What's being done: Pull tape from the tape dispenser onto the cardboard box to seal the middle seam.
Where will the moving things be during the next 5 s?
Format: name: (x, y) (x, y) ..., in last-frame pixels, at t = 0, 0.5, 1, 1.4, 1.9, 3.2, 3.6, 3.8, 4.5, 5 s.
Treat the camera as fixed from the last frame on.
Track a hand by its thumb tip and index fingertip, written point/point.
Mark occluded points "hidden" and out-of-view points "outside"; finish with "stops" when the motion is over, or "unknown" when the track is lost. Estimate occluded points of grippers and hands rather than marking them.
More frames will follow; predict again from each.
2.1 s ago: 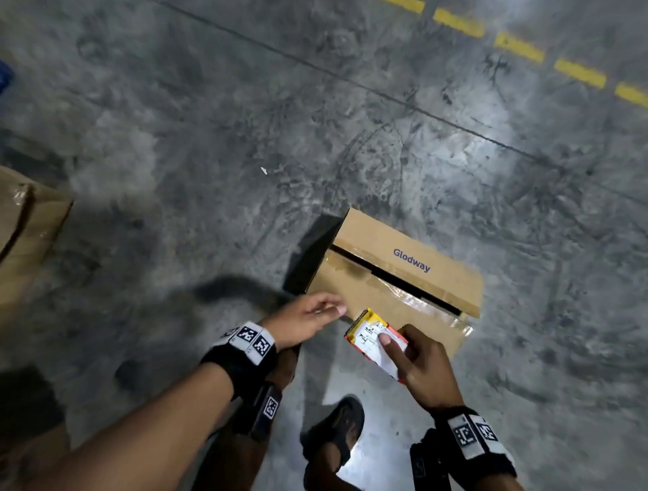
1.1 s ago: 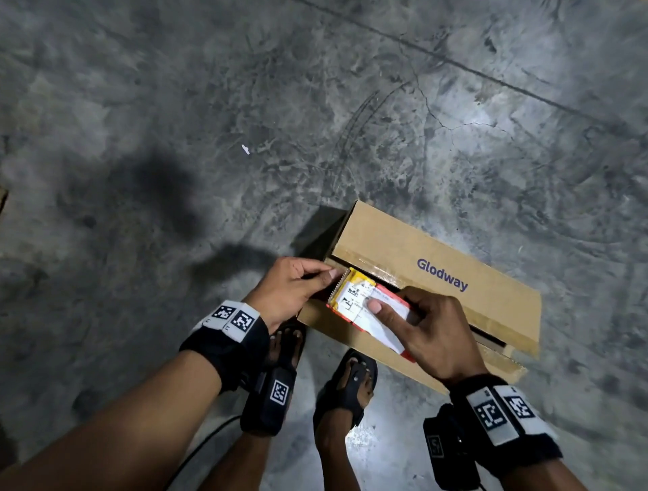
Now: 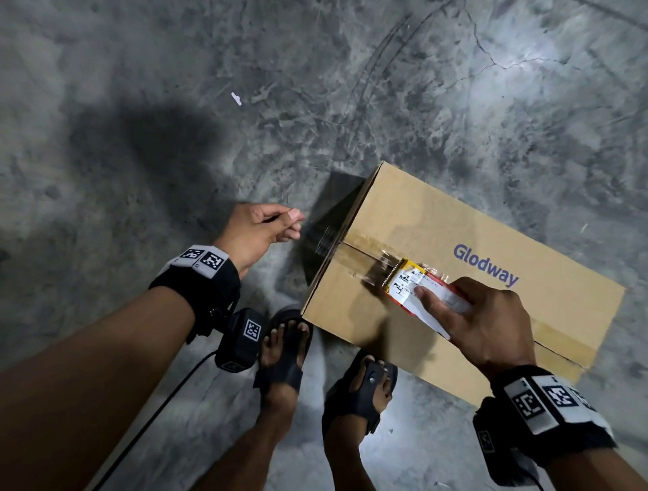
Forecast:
red and yellow tape dispenser with white label: (425, 297) (456, 298) (433, 293) (430, 292) (428, 290) (419, 290) (420, 293) (437, 306) (488, 330) (486, 328)
left hand: (298, 214)/(302, 214) (294, 202)/(301, 204) (300, 218)/(305, 219) (305, 214)/(308, 217) (336, 228)/(334, 235) (379, 341)/(377, 252) (379, 342)/(374, 251) (387, 351)/(385, 259) (392, 355)/(393, 261) (437, 375)/(445, 281)
right hand: (424, 296)/(454, 314) (455, 295)/(485, 315) (431, 290)/(458, 304) (428, 288)/(459, 306) (426, 285)/(458, 305) (415, 280)/(443, 291) (421, 283)/(444, 288) (440, 296)/(454, 295) (488, 321)/(510, 328) (481, 328)/(506, 326)

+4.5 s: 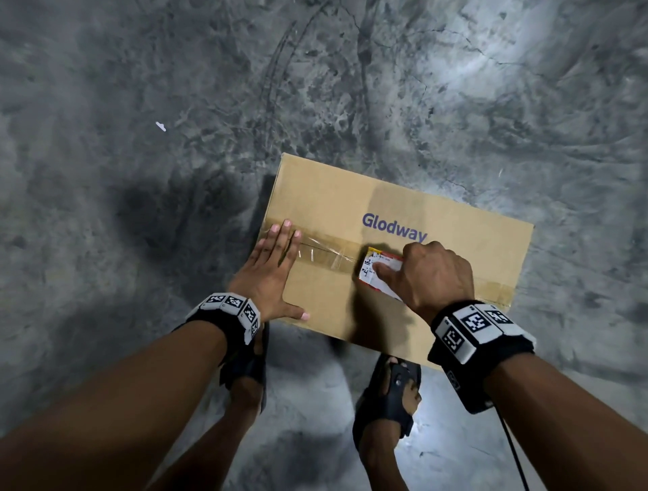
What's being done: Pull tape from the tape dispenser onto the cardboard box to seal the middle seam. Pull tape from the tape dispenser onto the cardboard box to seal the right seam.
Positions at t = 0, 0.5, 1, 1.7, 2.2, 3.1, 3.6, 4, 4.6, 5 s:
red and yellow tape dispenser with white label: (386, 273) (383, 272) (448, 289) (459, 295) (494, 307) (544, 327) (578, 347) (560, 364) (538, 337) (545, 301)
left hand: (311, 317)/(295, 231) (359, 329)/(348, 240) (362, 333)/(351, 240) (429, 350)/(419, 262) (437, 360)/(413, 270) (437, 358)/(416, 269) (467, 302)/(446, 272) (544, 283)/(525, 316) (512, 285)/(513, 292) (535, 245)/(523, 247)
right hand: (379, 264)/(409, 268) (373, 272)/(406, 267) (438, 286)/(463, 285) (453, 291)/(470, 286) (491, 302)/(491, 287) (540, 323)/(560, 325) (575, 332)/(591, 368) (561, 353)/(577, 402) (549, 329)/(530, 353) (562, 295)/(538, 325)

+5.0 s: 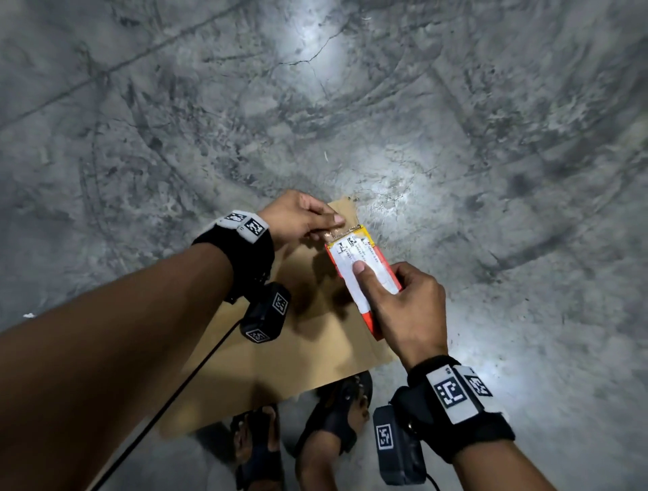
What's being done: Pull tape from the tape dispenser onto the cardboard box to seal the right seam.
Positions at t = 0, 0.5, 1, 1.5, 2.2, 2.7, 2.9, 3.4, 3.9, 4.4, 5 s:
red and yellow tape dispenser with white label: (362, 273) (378, 300) (376, 300) (374, 297) (373, 298) (368, 306) (384, 346) (385, 351) (385, 351) (384, 350) (418, 430)
left hand: (344, 221)/(340, 227) (333, 174)/(329, 180) (332, 179)/(328, 184) (341, 194)/(330, 202) (344, 228)/(341, 194) (345, 237)/(346, 205) (350, 241)/(346, 204) (360, 262)/(347, 208) (370, 284)/(359, 239) (373, 286)/(358, 237) (376, 291)/(358, 240)
right hand: (363, 263)/(378, 294) (377, 289)/(393, 323) (373, 287)/(391, 322) (374, 286)/(389, 318) (373, 285)/(393, 321) (369, 292)/(384, 327) (382, 333)/(400, 369) (383, 335)/(395, 365) (382, 336)/(393, 362) (381, 340)/(393, 356) (413, 414)/(425, 445)

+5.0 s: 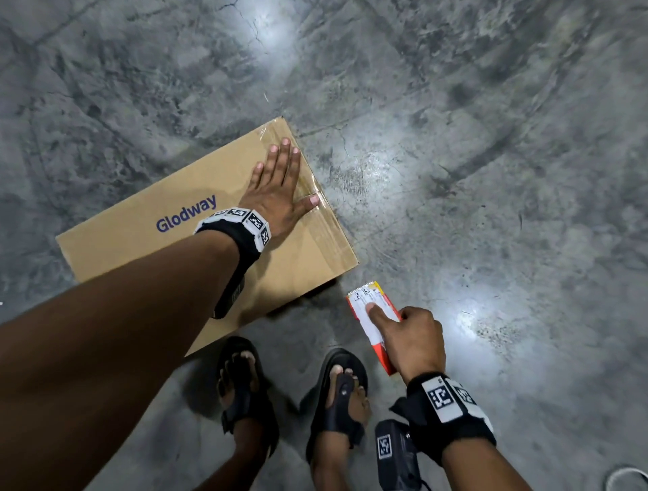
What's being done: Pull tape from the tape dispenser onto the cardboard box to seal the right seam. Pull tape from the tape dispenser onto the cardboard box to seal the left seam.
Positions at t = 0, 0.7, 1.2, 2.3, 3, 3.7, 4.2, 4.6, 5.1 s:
red and yellow tape dispenser with white label: (376, 319) (376, 319) (402, 328) (41, 421) (28, 353) (54, 335) (69, 315) stops
left hand: (319, 197)/(295, 152) (324, 200)/(295, 154) (351, 258)/(345, 209) (36, 384)/(42, 377) (26, 314)/(38, 311) (23, 234)/(23, 240) (60, 220)/(63, 227) (75, 223)/(77, 228) (85, 229)/(83, 227)
right hand: (367, 303)/(385, 334) (368, 302)/(388, 326) (397, 311)/(415, 344) (27, 419)/(71, 437) (13, 348)/(48, 367) (44, 328)/(68, 349) (47, 304)/(89, 327) (55, 300)/(88, 325) (48, 301)/(92, 321)

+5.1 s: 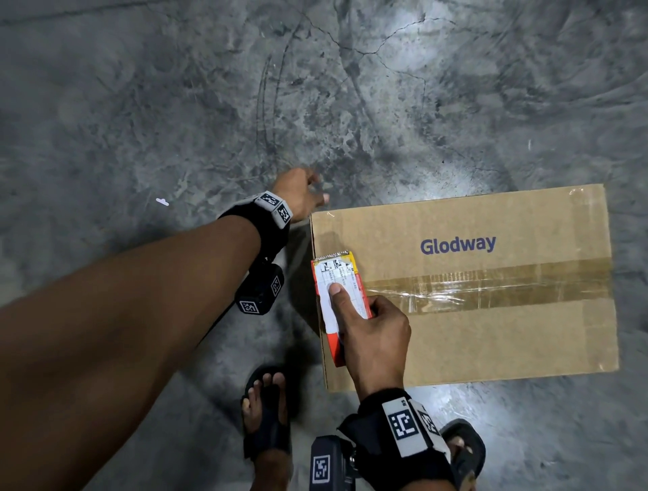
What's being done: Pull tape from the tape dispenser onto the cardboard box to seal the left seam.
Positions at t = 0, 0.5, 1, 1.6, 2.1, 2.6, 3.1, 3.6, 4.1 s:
red and yellow tape dispenser with white label: (340, 299) (341, 299) (340, 333) (351, 403) (347, 393) (348, 391) outside (354, 444) (382, 445)
left hand: (331, 197)/(319, 190) (348, 228)/(343, 210) (343, 257)/(341, 219) (340, 267)/(342, 219) (346, 279)/(342, 220) (361, 323)/(349, 265) (364, 330)/(351, 262) (361, 359)/(350, 264) (365, 436)/(360, 335)
right hand: (336, 281)/(343, 313) (339, 278)/(348, 316) (338, 315)/(348, 350) (351, 387)/(358, 423) (348, 371)/(356, 414) (347, 372)/(357, 414) (359, 488)/outside (358, 421)/(373, 437) (381, 430)/(386, 454)

